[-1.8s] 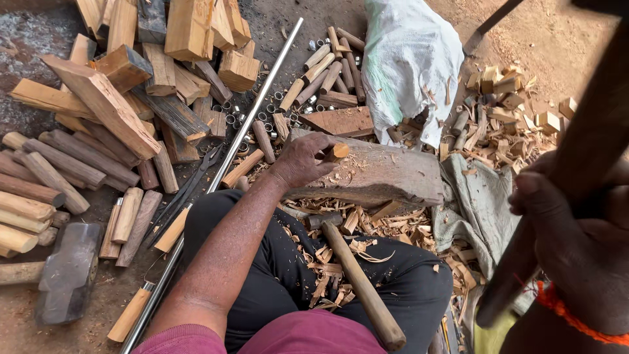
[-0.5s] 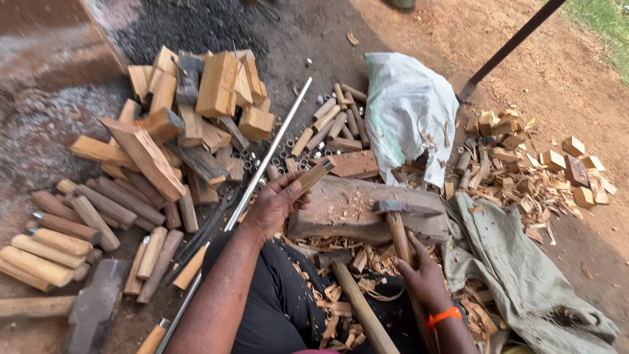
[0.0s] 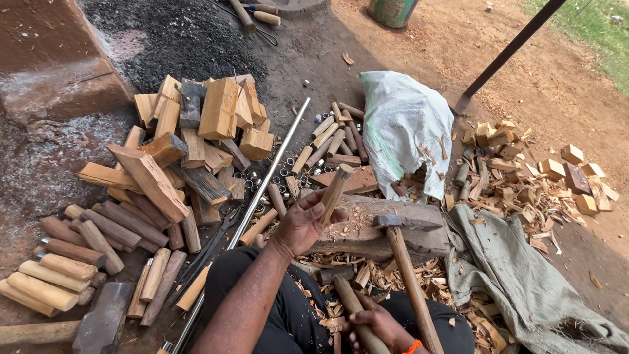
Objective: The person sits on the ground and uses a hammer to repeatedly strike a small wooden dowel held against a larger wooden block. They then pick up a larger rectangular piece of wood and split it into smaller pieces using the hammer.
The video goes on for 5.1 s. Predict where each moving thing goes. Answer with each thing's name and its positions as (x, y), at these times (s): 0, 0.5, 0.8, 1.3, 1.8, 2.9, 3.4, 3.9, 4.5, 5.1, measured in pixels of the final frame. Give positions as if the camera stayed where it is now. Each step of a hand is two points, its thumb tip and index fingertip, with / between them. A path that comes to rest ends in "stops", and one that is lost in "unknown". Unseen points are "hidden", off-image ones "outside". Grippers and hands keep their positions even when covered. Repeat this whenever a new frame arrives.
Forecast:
short wooden dowel with metal ferrule: (332, 194) (339, 206) (340, 213) (341, 211) (336, 211) (332, 199) (333, 203) (331, 207) stops
curved-blade adze with wooden handle: (407, 270) (407, 270) (407, 270) (407, 270) (407, 270) (400, 251) (401, 234) (367, 201) (363, 187) (343, 193)
small sledge hammer with wooden handle: (358, 317) (418, 270) (543, 256) (443, 242) (377, 256) (372, 309) stops
left hand: (320, 207)/(335, 192) (338, 218)/(338, 201) (337, 218)/(333, 208) (333, 219)/(333, 206) (333, 220)/(332, 207) (334, 209)/(337, 194) (337, 177)/(340, 178) (337, 180)/(335, 193) (338, 184)/(336, 199) (337, 185)/(337, 199)
right hand: (357, 318)/(358, 296) (422, 314)/(438, 248) (470, 284)/(592, 268) (416, 271)/(473, 230) (380, 288)/(383, 232) (401, 275)/(409, 241) (412, 284)/(417, 236) (390, 268)/(390, 220) (394, 250)/(402, 205) (371, 262)/(366, 214)

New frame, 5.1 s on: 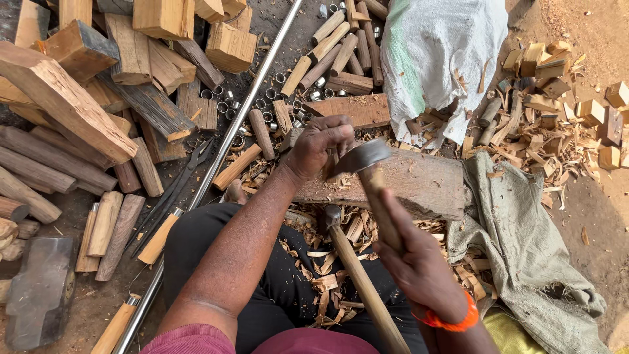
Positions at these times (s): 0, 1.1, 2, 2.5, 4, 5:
curved-blade adze with wooden handle: (385, 214) (396, 218) (396, 220) (398, 215) (386, 212) (373, 216)
left hand: (347, 130)/(342, 149) (342, 121)/(336, 145) (352, 128)/(349, 147) (344, 124)/(343, 145) (337, 113)/(332, 139) (337, 108)/(335, 135)
right hand: (377, 250)/(388, 195) (386, 254)/(401, 199) (385, 254)/(403, 197) (389, 255)/(408, 198) (387, 248)/(401, 190) (386, 249)/(403, 192)

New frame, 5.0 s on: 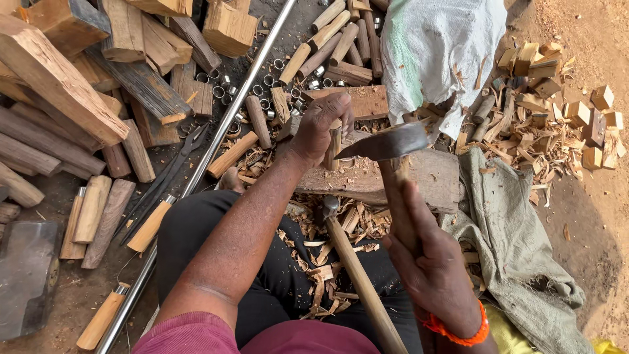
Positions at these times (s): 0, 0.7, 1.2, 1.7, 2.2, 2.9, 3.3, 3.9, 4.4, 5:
curved-blade adze with wooden handle: (403, 208) (426, 207) (420, 202) (405, 201) (383, 203) (430, 211) (415, 203) (431, 217) (424, 212) (381, 204)
left hand: (345, 99)/(341, 126) (336, 98)/(334, 131) (330, 86)/(328, 122) (338, 90)/(335, 124) (339, 87)/(338, 120) (337, 94)/(335, 130) (343, 99)/(339, 133) (349, 101)/(342, 135) (348, 99)/(343, 133) (353, 103)/(347, 135)
right hand: (391, 243)/(412, 187) (404, 239)/(434, 180) (404, 237)/(431, 177) (389, 238)/(410, 179) (373, 235)/(387, 181) (407, 241)/(439, 179) (398, 240)/(422, 182) (405, 239)/(444, 178) (405, 239)/(434, 175) (369, 234)/(379, 176)

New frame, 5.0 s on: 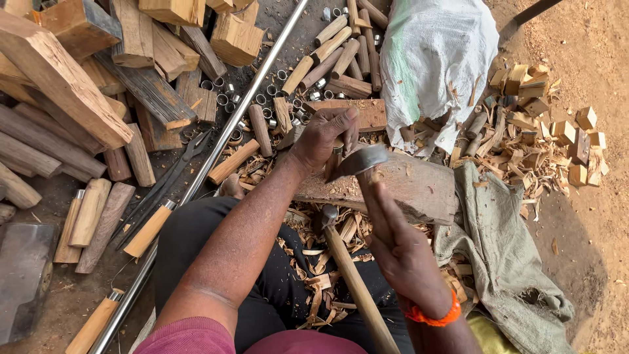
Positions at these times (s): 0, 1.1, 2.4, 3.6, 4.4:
curved-blade adze with wooden handle: (380, 208) (405, 213) (385, 212) (398, 213) (386, 214)
left hand: (353, 110)/(346, 140) (341, 99)/(337, 133) (327, 83)/(340, 121) (341, 99)/(340, 133) (338, 101)/(336, 135)
right hand: (368, 238)/(380, 181) (387, 242)/(410, 187) (376, 238)/(389, 183) (385, 245)/(402, 190) (376, 245)/(389, 190)

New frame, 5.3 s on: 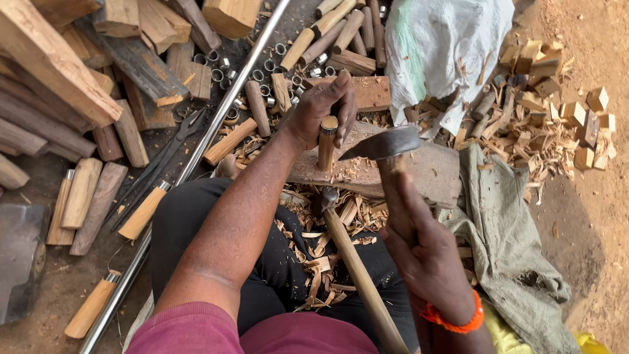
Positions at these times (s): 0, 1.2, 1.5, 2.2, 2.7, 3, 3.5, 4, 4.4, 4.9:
curved-blade adze with wooden handle: (400, 205) (398, 216) (425, 212) (391, 200) (383, 203) (390, 201) (374, 199) (399, 205) (381, 203) (390, 200)
left hand: (340, 80)/(340, 123) (337, 84)/(342, 117) (354, 101)/(342, 132) (361, 100)/(350, 129) (358, 95)/(346, 123) (352, 90)/(339, 119) (347, 87)/(337, 116) (337, 76)/(336, 119) (343, 77)/(339, 122) (335, 74)/(338, 113)
right hand: (386, 239)/(408, 179) (382, 235)/(403, 185) (406, 239)/(440, 182) (378, 227)/(399, 165) (372, 227)/(387, 168) (379, 230)/(392, 174) (366, 230)/(378, 174) (395, 237)/(416, 179) (371, 232)/(383, 172) (381, 231)/(391, 168)

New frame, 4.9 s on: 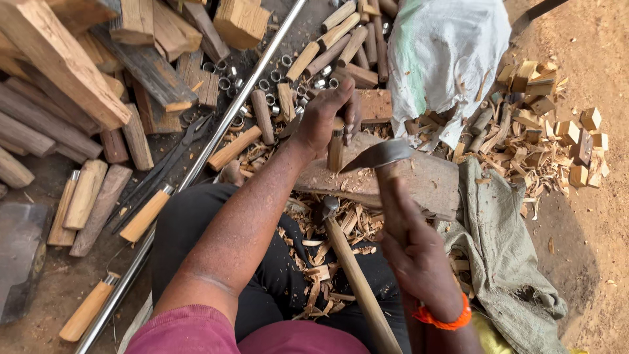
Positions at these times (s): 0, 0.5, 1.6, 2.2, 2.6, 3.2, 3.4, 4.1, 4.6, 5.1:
short wooden dowel with metal ferrule: (336, 147) (338, 143) (338, 147) (331, 147) (331, 141) (353, 131) (346, 133) (353, 137) (348, 134) (346, 140)
curved-blade adze with wooden handle: (395, 206) (405, 205) (420, 212) (386, 212) (387, 209) (400, 219) (401, 218) (400, 220) (418, 217) (418, 220)
left hand: (346, 82)/(347, 120) (350, 86)/(353, 120) (358, 85)/(359, 120) (341, 72)/(359, 104) (335, 66)/(352, 99) (361, 97)/(367, 106) (359, 96)/(364, 111) (367, 104)/(368, 117) (358, 97)/(364, 113) (358, 95)/(361, 120)
right hand: (384, 237)/(397, 175) (388, 237)/(411, 182) (396, 236)/(423, 179) (370, 236)/(387, 179) (374, 233)/(390, 180) (384, 240)/(410, 194) (385, 237)/(409, 191) (382, 240)/(408, 194) (395, 247)/(427, 199) (396, 243)/(428, 199)

